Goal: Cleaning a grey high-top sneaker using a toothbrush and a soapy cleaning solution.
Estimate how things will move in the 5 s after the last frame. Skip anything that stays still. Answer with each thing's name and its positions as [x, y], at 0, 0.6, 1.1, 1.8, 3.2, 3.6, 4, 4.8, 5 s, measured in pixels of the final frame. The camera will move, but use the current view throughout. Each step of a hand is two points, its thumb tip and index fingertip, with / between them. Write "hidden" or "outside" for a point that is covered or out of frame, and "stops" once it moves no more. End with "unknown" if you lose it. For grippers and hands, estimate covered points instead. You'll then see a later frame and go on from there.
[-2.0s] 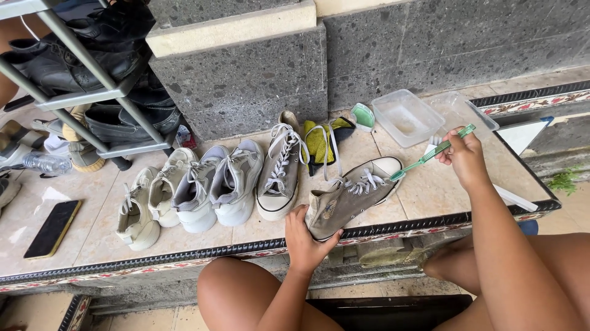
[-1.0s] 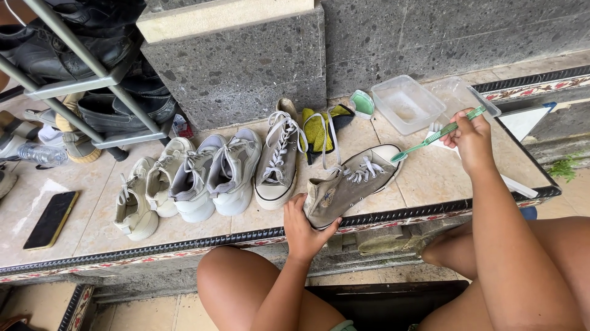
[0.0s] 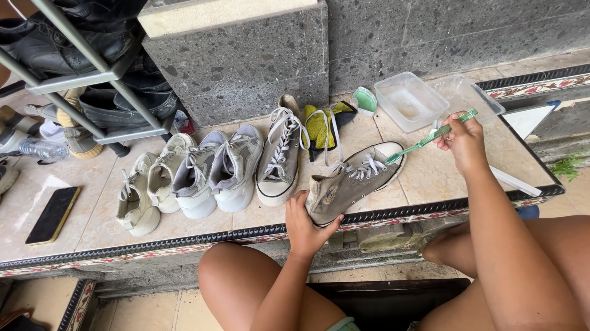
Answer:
green toothbrush: [431, 137] [424, 137] [429, 136] [429, 136] [451, 106] [429, 110] [422, 101] [448, 100] [452, 99]
left hand: [339, 218]/[310, 196] [339, 217]/[310, 195] [341, 214]/[308, 192] [340, 214]/[309, 191] [335, 213]/[306, 190] [340, 214]/[310, 191] [337, 210]/[307, 188] stops
right hand: [454, 116]/[447, 121] [447, 117]/[441, 123] [449, 115]/[443, 123] [449, 116]/[444, 124] [466, 102]/[473, 111] [433, 110]/[436, 112] [427, 103]/[428, 102] [461, 85]/[463, 91] [465, 88]/[471, 94]

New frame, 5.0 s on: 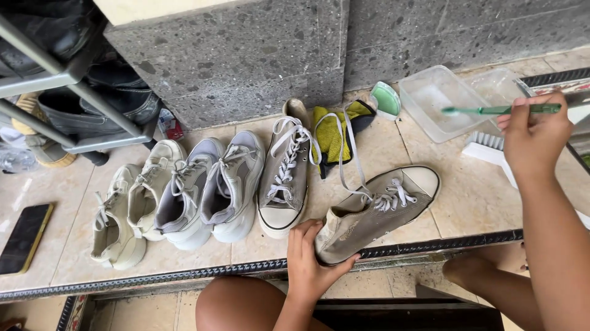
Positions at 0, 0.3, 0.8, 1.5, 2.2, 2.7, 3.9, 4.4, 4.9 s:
green toothbrush: [501, 110] [510, 138] [476, 153] [469, 161] [474, 165] [481, 165] [479, 166] [479, 164] [477, 160]
grey high-top sneaker: [374, 216] [375, 214] [362, 210] [364, 218] [364, 219] [365, 219] [344, 212] stops
left hand: [358, 253]/[322, 224] [361, 255]/[323, 226] [334, 250]/[295, 209] [313, 240]/[310, 256] [309, 244]/[311, 260] [311, 242]/[313, 258] [285, 227]/[294, 227] stops
right hand: [520, 97]/[528, 106] [545, 135]/[549, 141] [515, 153]/[496, 149] [496, 159]/[488, 161] [495, 160]/[489, 165] [498, 160]/[492, 164] [498, 161]/[492, 169] [497, 160]/[492, 167] [495, 158]/[492, 164]

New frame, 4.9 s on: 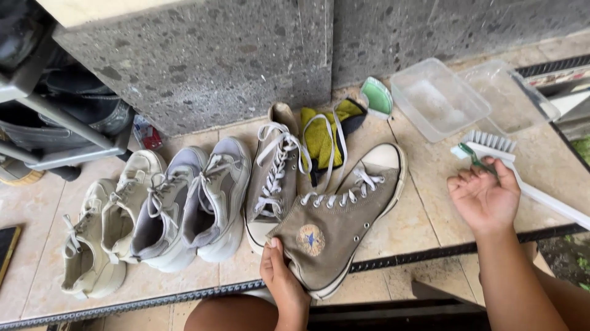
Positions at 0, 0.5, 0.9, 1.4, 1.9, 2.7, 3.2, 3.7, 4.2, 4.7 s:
green toothbrush: [478, 162] [435, 185] [402, 202] [407, 205] [403, 216] [411, 200] [422, 190] [386, 192] stops
grey high-top sneaker: [337, 221] [339, 194] [349, 195] [346, 194] [369, 204] [369, 204] [356, 199] [368, 203] stops
left hand: [273, 241]/[284, 243] [285, 231]/[298, 224] [293, 231]/[305, 226] [292, 231]/[302, 248] [324, 232]/[325, 256] [324, 230]/[324, 248] [297, 225]/[303, 242] [324, 229]/[322, 249] stops
right hand: [497, 159]/[494, 166] [461, 173]/[453, 179] [428, 189]/[421, 191] [436, 191]/[423, 195] [429, 199]/[416, 205] [448, 169]/[431, 192] [438, 197]/[426, 186] [397, 184]/[384, 188] [386, 188]/[391, 186] [382, 190]/[389, 186]

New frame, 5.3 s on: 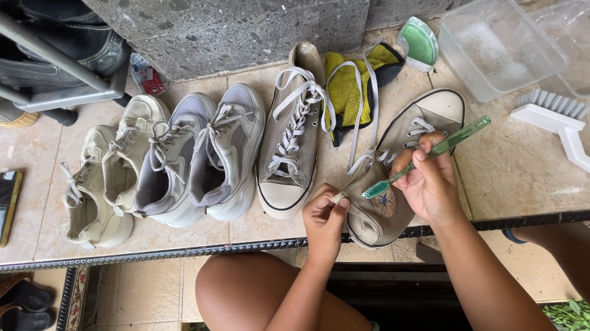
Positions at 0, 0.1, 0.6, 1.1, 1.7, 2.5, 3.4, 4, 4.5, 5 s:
green toothbrush: [426, 157] [424, 157] [432, 152] outside [539, 45] [531, 27] [513, 18] [547, 31] [558, 36] [564, 56]
grey high-top sneaker: [396, 168] [396, 167] [397, 169] [401, 173] [401, 174] [400, 175] [400, 175] [407, 180] stops
left hand: [346, 198]/[340, 215] [346, 198]/[341, 214] [345, 200]/[341, 216] [346, 204]/[337, 188] [324, 197]/[331, 185] [324, 195]/[332, 183] [324, 196]/[332, 183] [320, 217]/[333, 214] unknown
right hand: [419, 154]/[427, 151] [417, 155]/[425, 151] [427, 147]/[437, 144] outside [515, 48]/[522, 53] [516, 22]/[522, 38] [501, 16]/[507, 21] [552, 1]/[554, 32] [571, 24]/[574, 29] [585, 39]/outside

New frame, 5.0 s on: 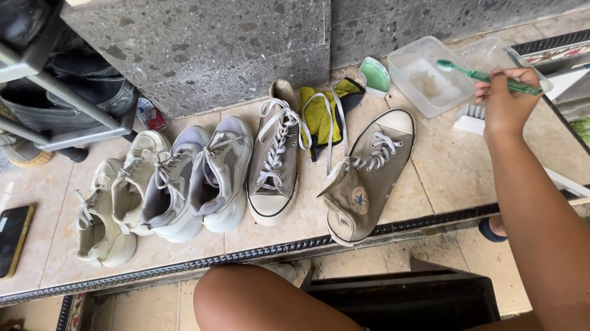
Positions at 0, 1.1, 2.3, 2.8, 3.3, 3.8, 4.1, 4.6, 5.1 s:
green toothbrush: [487, 78] [471, 86] [495, 72] [491, 80] [486, 85] [481, 84] [471, 85] [469, 84] [478, 81]
right hand: [498, 65]/[504, 71] [480, 83]/[487, 87] [509, 82]/[515, 86] [514, 82]/[519, 93] [508, 94]/[504, 106] [506, 91]/[502, 88] [499, 81]/[493, 82] [502, 77]/[492, 83] [505, 78]/[499, 79]

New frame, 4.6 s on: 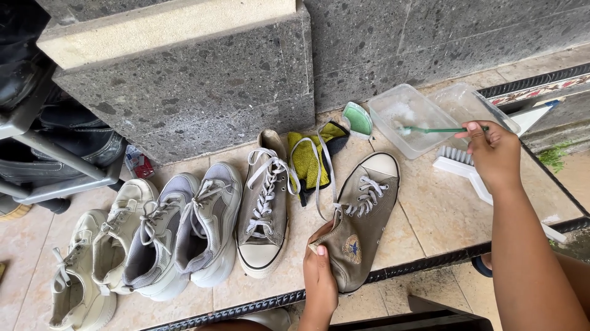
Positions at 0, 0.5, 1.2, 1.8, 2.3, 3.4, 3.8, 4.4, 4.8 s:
green toothbrush: [444, 130] [452, 127] [447, 130] [468, 116] [456, 127] [458, 128] [452, 117] [451, 126] [444, 127]
right hand: [472, 124]/[464, 128] [475, 125]/[470, 125] [474, 123]/[469, 126] [504, 113]/[498, 116] [486, 119]/[477, 124] [477, 119]/[482, 121] [475, 111]/[475, 113] [476, 118]/[469, 123] [466, 118]/[463, 121]

